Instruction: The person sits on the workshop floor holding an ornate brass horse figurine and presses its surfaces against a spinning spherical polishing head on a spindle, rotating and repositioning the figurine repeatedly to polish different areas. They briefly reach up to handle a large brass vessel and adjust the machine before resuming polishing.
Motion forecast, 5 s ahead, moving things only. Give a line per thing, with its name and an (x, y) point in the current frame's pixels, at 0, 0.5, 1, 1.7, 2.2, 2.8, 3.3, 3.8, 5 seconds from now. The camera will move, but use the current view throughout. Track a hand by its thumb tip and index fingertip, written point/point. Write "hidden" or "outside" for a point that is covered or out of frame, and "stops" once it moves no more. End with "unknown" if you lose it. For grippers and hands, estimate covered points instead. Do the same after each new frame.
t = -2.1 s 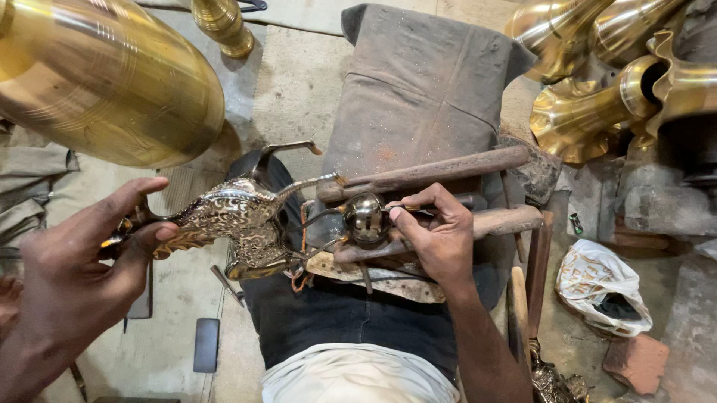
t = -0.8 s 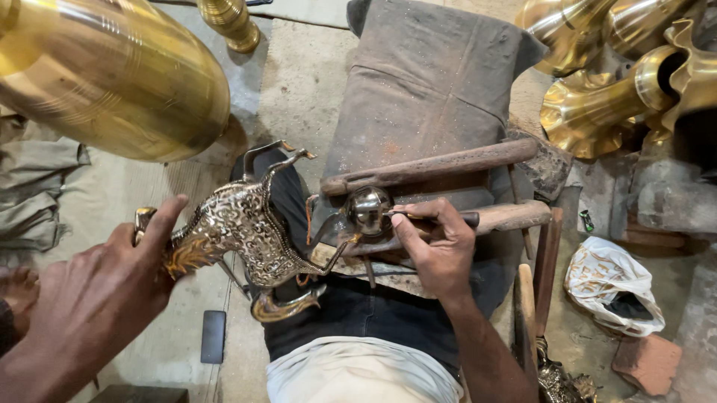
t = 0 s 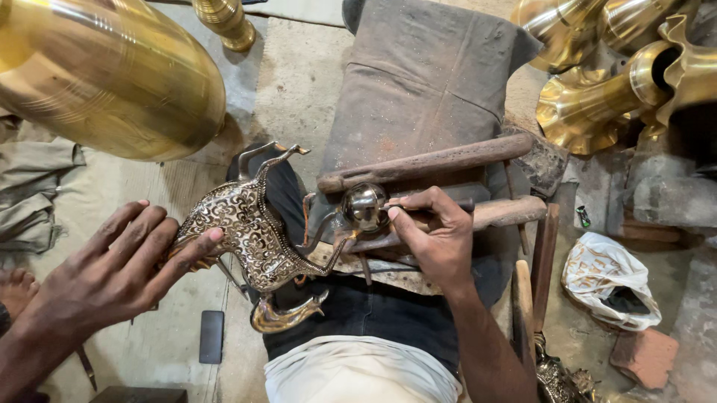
ornate brass horse figurine on ball base: (244, 232) (246, 234) (250, 237) (250, 240) (247, 240) (247, 241) (243, 241) (243, 238) (245, 253)
dark-handled engraving tool: (426, 205) (424, 203) (424, 208) (423, 209) (421, 212) (421, 219) (421, 221) (420, 221) (422, 200)
left hand: (186, 257)/(216, 222) (175, 267)/(213, 221) (158, 260)/(213, 223) (149, 285)/(209, 221) (187, 273)/(216, 225) (200, 269)/(209, 240) (193, 267)/(212, 242) (190, 258)/(206, 243) (170, 287)/(194, 245)
right hand: (394, 212)/(400, 208) (392, 208)/(398, 204) (390, 212)/(394, 206) (388, 214)/(394, 207) (386, 216)/(393, 210) (386, 219)/(395, 216) (384, 222)/(393, 219) (384, 223)/(393, 220) (393, 204)/(401, 196)

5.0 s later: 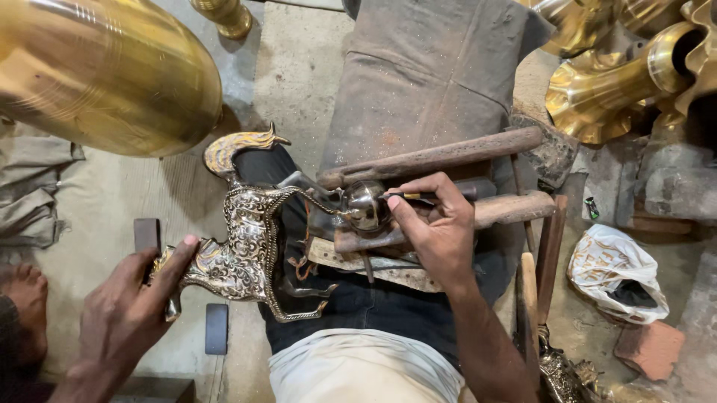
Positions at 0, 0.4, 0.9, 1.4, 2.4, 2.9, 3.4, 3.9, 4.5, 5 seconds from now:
ornate brass horse figurine on ball base: (247, 249) (246, 252) (224, 266) (228, 257) (221, 258) (221, 257) (217, 256) (214, 252) (206, 245) (204, 237)
dark-handled engraving tool: (426, 195) (425, 183) (405, 189) (398, 183) (395, 188) (396, 191) (395, 190) (396, 199) stops
left hand: (173, 282)/(194, 242) (169, 308)/(206, 261) (139, 320)/(177, 277) (147, 312)/(182, 267) (147, 303)/(173, 258) (148, 300)/(173, 255) (148, 304)/(179, 255) (166, 297)/(180, 252) (162, 283)/(154, 271) (153, 267)/(138, 234)
right hand: (395, 200)/(404, 191) (388, 194)/(399, 184) (368, 203)/(379, 195) (363, 198)/(374, 188) (360, 202)/(370, 197) (361, 203)/(367, 199) (361, 205)/(369, 199) (364, 208)/(368, 202) (366, 211)/(373, 205) (367, 212)/(374, 206)

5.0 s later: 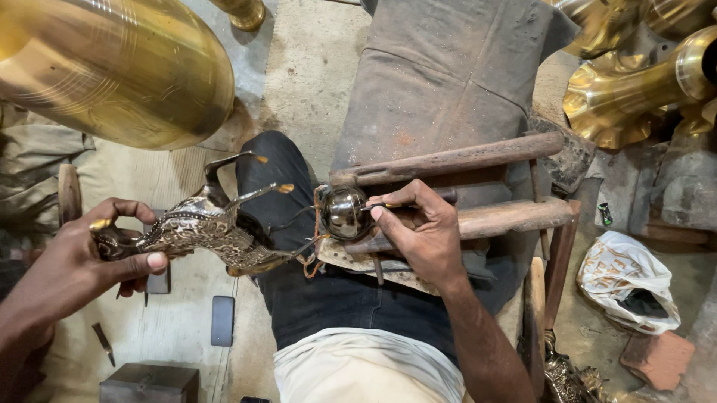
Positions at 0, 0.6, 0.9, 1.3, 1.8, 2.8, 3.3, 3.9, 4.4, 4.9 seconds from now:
ornate brass horse figurine on ball base: (213, 231) (215, 220) (215, 222) (220, 226) (222, 231) (237, 248) (239, 254) (240, 255) (235, 255) (231, 255)
left hand: (162, 260)/(148, 226) (169, 243)/(111, 191) (196, 259)/(167, 195) (147, 244)/(176, 212) (173, 247)/(209, 231) (179, 277)/(210, 216) (187, 278)/(211, 218) (197, 287)/(211, 234) (185, 292)/(224, 244) (193, 281)/(190, 261)

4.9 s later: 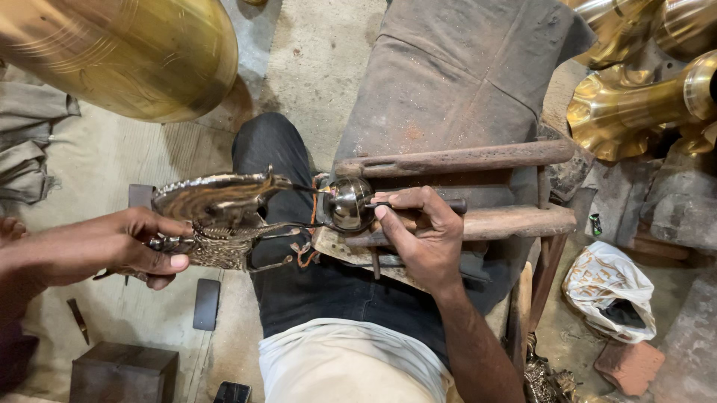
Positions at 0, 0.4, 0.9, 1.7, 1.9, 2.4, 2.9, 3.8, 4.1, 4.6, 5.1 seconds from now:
ornate brass horse figurine on ball base: (221, 238) (222, 234) (228, 231) (224, 230) (225, 232) (236, 236) (253, 252) (252, 252) (249, 251) (242, 248) (241, 254)
dark-handled engraving tool: (416, 206) (415, 206) (417, 193) (415, 206) (416, 208) (418, 202) (414, 179) (413, 183) (410, 193) (405, 187) (409, 185)
left hand: (179, 262)/(177, 242) (188, 259)/(196, 240) (194, 257)/(198, 222) (188, 242)/(200, 225) (188, 241)/(202, 225) (195, 285)/(213, 220) (157, 313)/(220, 273) (146, 318)/(210, 265) (147, 306)/(211, 252) (185, 304)/(200, 256) (193, 307)/(198, 266)
right hand: (383, 212)/(388, 206) (382, 211)/(391, 205) (384, 195)/(394, 192) (383, 212)/(390, 206) (383, 214)/(391, 206) (390, 207)/(399, 198) (382, 192)/(390, 181) (379, 196)/(386, 190) (378, 204)/(382, 194) (373, 196)/(378, 189) (375, 195)/(380, 190)

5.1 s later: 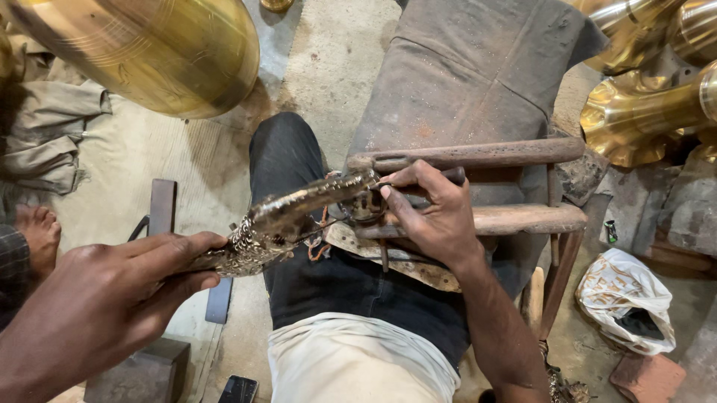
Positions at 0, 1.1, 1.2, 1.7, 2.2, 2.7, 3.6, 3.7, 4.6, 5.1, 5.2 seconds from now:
ornate brass horse figurine on ball base: (255, 244) (257, 243) (258, 246) (273, 252) (267, 250) (264, 252) (262, 246) (259, 244) (256, 226) (257, 214) (259, 213)
dark-handled engraving tool: (419, 181) (423, 188) (422, 185) (425, 173) (415, 153) (413, 154) (421, 163) (421, 164) (425, 176) (431, 180) (433, 177)
left hand: (208, 292)/(214, 254) (205, 322)/(220, 230) (205, 333)/(241, 244) (180, 354)/(238, 294) (197, 362)/(245, 284) (190, 338)/(244, 278) (144, 329)/(233, 254) (144, 327)/(234, 246) (200, 284)/(216, 235) (187, 290)/(169, 171) (193, 311)/(181, 223)
right hand: (385, 191)/(390, 186) (390, 197)/(397, 189) (391, 196)/(397, 187) (391, 189)/(403, 179) (385, 178)/(393, 164) (382, 178)/(395, 169) (388, 183)/(397, 174) (388, 185)/(397, 176) (392, 190)/(405, 183) (396, 191)/(411, 185) (400, 186)/(416, 180)

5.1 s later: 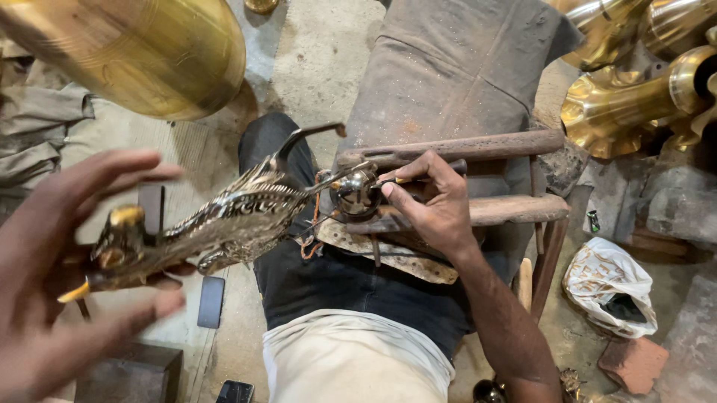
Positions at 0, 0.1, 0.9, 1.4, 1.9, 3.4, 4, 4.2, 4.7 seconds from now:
ornate brass horse figurine on ball base: (249, 213) (250, 210) (248, 234) (247, 234) (241, 227) (248, 232) (252, 235) (251, 234) (255, 230)
dark-handled engraving tool: (420, 176) (421, 173) (411, 154) (412, 155) (412, 159) (414, 182) (412, 167) (411, 166) (413, 184)
left hand: (180, 291)/(158, 171) (187, 311)/(172, 222) (134, 309)/(200, 287) (127, 281)/(191, 284) (120, 275)/(172, 264) (150, 291)/(159, 230) (138, 305)/(169, 243) (136, 307)/(167, 244) (157, 292)/(154, 247)
right hand: (386, 187)/(400, 181) (390, 182)/(405, 175) (378, 178)/(383, 166) (380, 180)/(388, 170) (381, 181)/(389, 172) (380, 194)/(387, 186) (377, 185)/(386, 174) (376, 186)/(384, 176) (379, 195)/(389, 185)

